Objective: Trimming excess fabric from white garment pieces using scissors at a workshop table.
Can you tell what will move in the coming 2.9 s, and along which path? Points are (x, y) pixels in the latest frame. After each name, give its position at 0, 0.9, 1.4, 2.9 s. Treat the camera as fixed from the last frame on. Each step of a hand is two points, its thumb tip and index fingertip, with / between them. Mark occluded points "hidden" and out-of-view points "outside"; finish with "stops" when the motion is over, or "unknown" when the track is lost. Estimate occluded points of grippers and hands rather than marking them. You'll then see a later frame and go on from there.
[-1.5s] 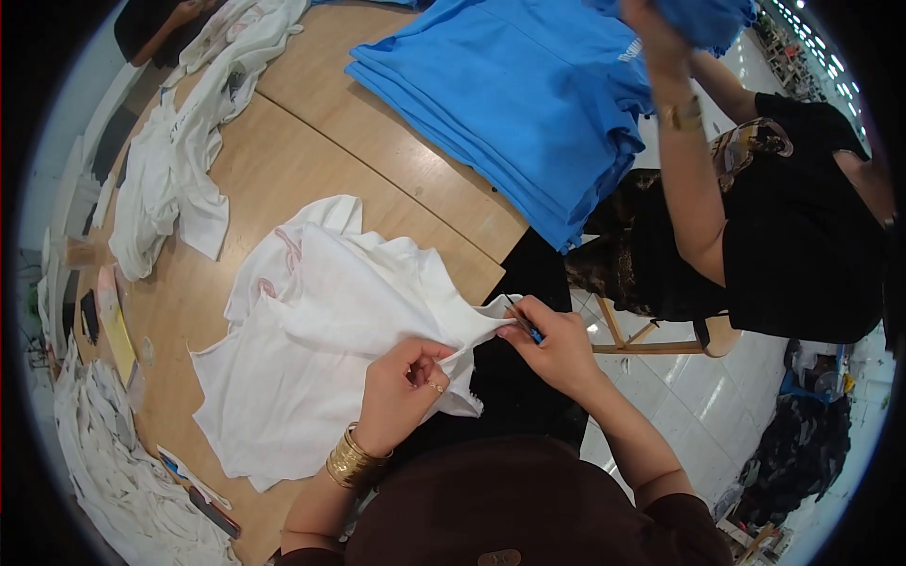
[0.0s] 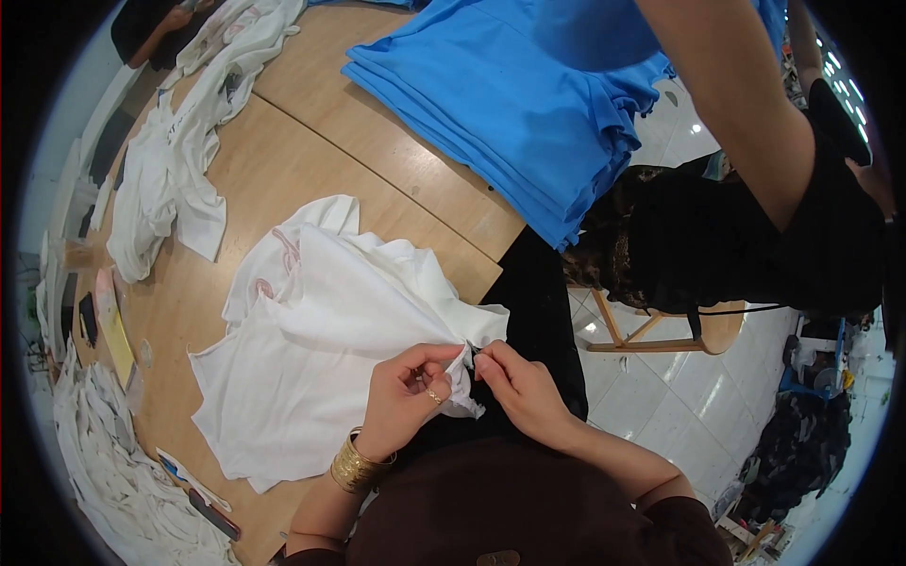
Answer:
small blue-handled thread snips: (477, 355) (498, 353) (502, 352) (484, 366)
left hand: (448, 383)/(458, 350) (460, 368)/(450, 357) (444, 372)/(440, 366) (465, 374)/(462, 359)

